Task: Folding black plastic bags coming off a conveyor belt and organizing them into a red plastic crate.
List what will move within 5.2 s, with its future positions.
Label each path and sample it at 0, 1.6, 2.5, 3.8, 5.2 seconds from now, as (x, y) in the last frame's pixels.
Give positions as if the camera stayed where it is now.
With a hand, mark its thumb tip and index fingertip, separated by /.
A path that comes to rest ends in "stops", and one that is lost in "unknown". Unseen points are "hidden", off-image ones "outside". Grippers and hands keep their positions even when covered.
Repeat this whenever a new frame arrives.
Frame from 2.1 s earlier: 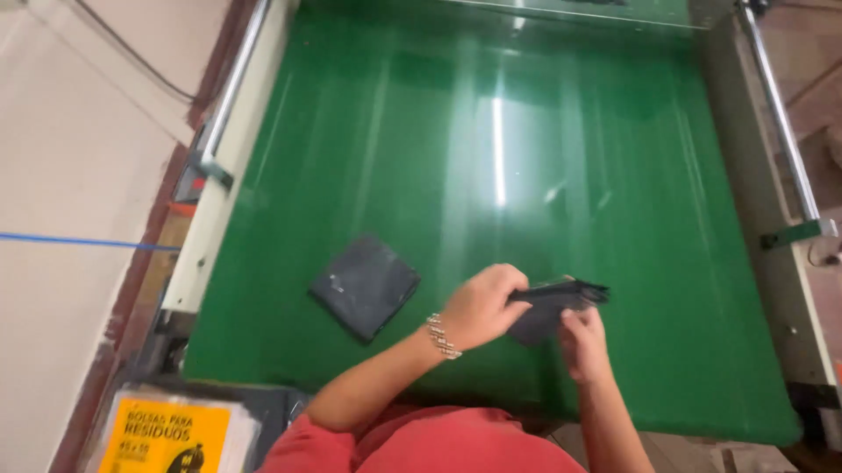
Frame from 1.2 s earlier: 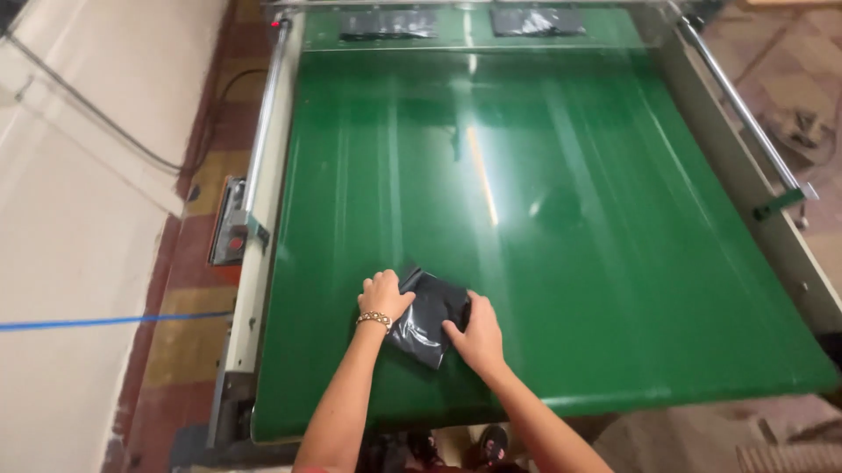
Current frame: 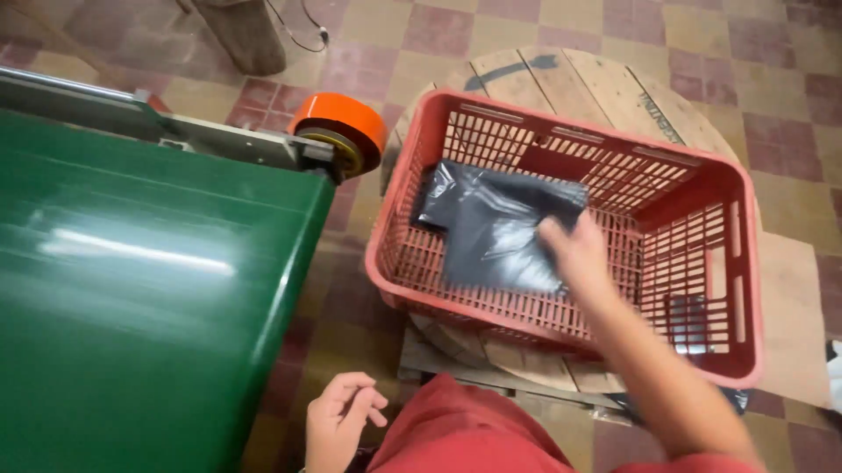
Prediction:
left hand: (368, 389)/(373, 388) outside outside outside outside
right hand: (540, 228)/(545, 213) outside outside outside outside

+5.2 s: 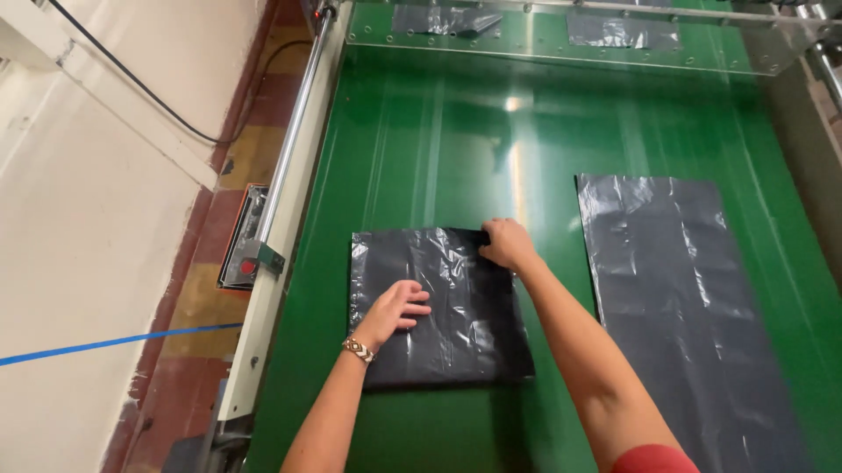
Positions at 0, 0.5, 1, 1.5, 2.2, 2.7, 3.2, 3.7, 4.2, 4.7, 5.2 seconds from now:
black plastic bag: (441, 309) (430, 340) (440, 344) (430, 340) (457, 352) (399, 355) stops
black plastic bag: (684, 315) (684, 315) (684, 315) (684, 315) (684, 315) (702, 359) (788, 389) outside (676, 331) (674, 318) (708, 346)
left hand: (403, 283)/(419, 289) (328, 306)/(362, 306) (460, 362)/(452, 325) (363, 394)/(365, 391) (432, 348)/(415, 355) (527, 417)/(519, 391) outside/(676, 470) outside (599, 262)/(579, 250) (600, 260)/(589, 240) (596, 279)/(625, 297)
right hand: (480, 251)/(486, 235) (510, 367)/(504, 364) (421, 358)/(426, 316) (459, 379)/(468, 345) (493, 383)/(479, 385) (771, 462)/outside (823, 459)/(833, 451) outside (713, 292)/(723, 285) (697, 282)/(737, 278) (737, 317)/(744, 314)

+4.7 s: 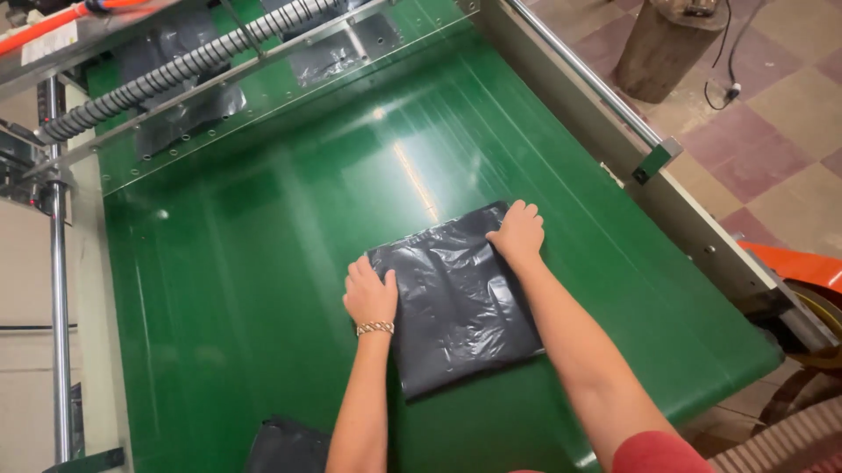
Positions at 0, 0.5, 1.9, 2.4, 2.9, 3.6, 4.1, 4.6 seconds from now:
black plastic bag: (454, 300) (462, 318) (470, 333) (493, 365) (508, 349) outside (304, 459) outside
left hand: (392, 273)/(369, 263) (386, 298)/(427, 294) (434, 393)/(424, 384) (454, 347)/(465, 378) (469, 332)/(454, 333) outside (267, 453)/(250, 450) outside
right hand: (489, 236)/(516, 215) (503, 266)/(504, 262) (490, 353)/(487, 309) (504, 427)/(491, 430) (531, 363)/(526, 364) (382, 472)/(377, 440) (329, 459)/(330, 440) outside

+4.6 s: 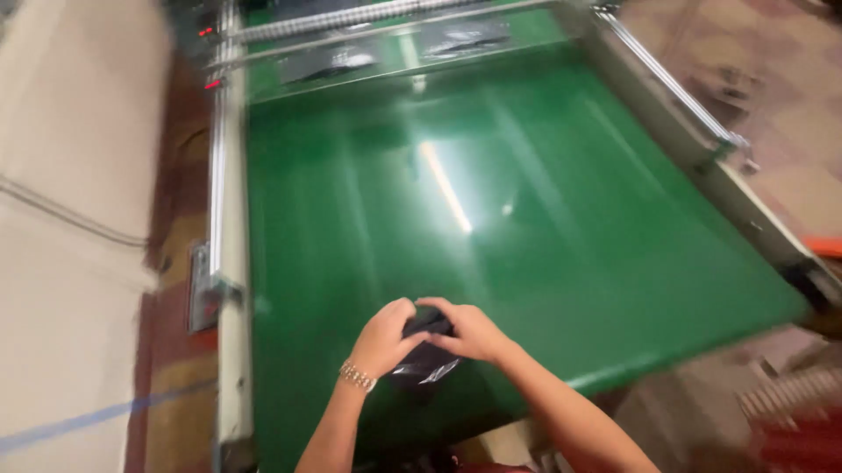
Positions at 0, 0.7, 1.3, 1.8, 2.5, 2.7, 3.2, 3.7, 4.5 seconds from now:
black plastic bag: (426, 347) outside outside outside outside outside hidden hidden hidden
left hand: (427, 335)/(414, 320) outside outside outside outside outside outside (462, 464)/(458, 452) (452, 430)/(429, 384)
right hand: (428, 340)/(422, 301) outside outside outside outside outside outside (467, 412)/(458, 387) (477, 327)/(492, 307)

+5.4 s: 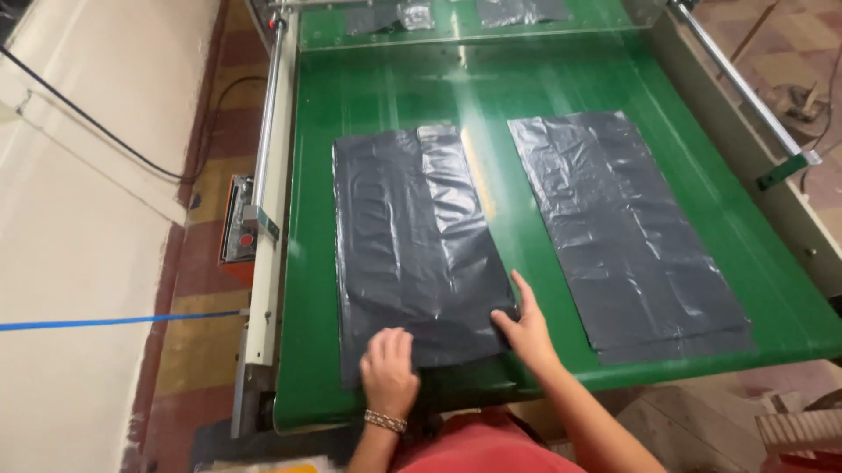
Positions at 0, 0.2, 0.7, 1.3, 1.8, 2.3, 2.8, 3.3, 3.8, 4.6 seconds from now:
black plastic bag: (414, 247) (421, 248) (412, 251) (417, 246) (412, 250) (403, 256) (406, 261) (400, 258) (435, 264) (432, 231)
left hand: (402, 366)/(409, 337) (358, 379)/(372, 356) (392, 381)/(404, 355) (416, 354)/(432, 336) (426, 376)/(432, 339) (426, 377)/(429, 341) (429, 378)/(428, 342) (446, 384)/(423, 341) (385, 374)/(388, 365) (367, 198)/(353, 194)
right hand: (495, 314)/(511, 277) (505, 329)/(501, 308) (481, 315)/(494, 303) (489, 299)/(501, 285) (469, 295)/(471, 298) (467, 313)/(488, 281) (472, 300)/(483, 298) (478, 324)/(497, 291) (560, 365)/(529, 329) (477, 192)/(489, 180)

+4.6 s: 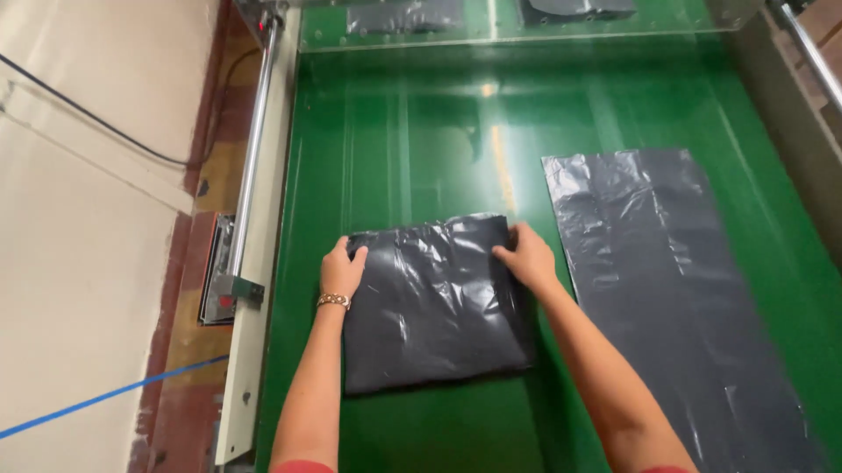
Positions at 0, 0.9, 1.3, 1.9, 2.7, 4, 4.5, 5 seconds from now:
black plastic bag: (434, 302) (426, 337) (437, 344) (430, 351) (460, 372) (490, 383) stops
left hand: (363, 249)/(349, 240) (318, 314)/(360, 308) (383, 332)/(355, 309) (400, 395)/(382, 348) (423, 356)/(414, 359) (739, 385)/(726, 329) (771, 426)/(766, 366) outside/(785, 444)
right hand: (492, 251)/(509, 235) (502, 344)/(495, 347) (481, 366)/(481, 350) (474, 334)/(495, 287) (479, 381)/(471, 372) (757, 416)/(802, 423) (772, 410)/(790, 416) (811, 446)/(819, 444)

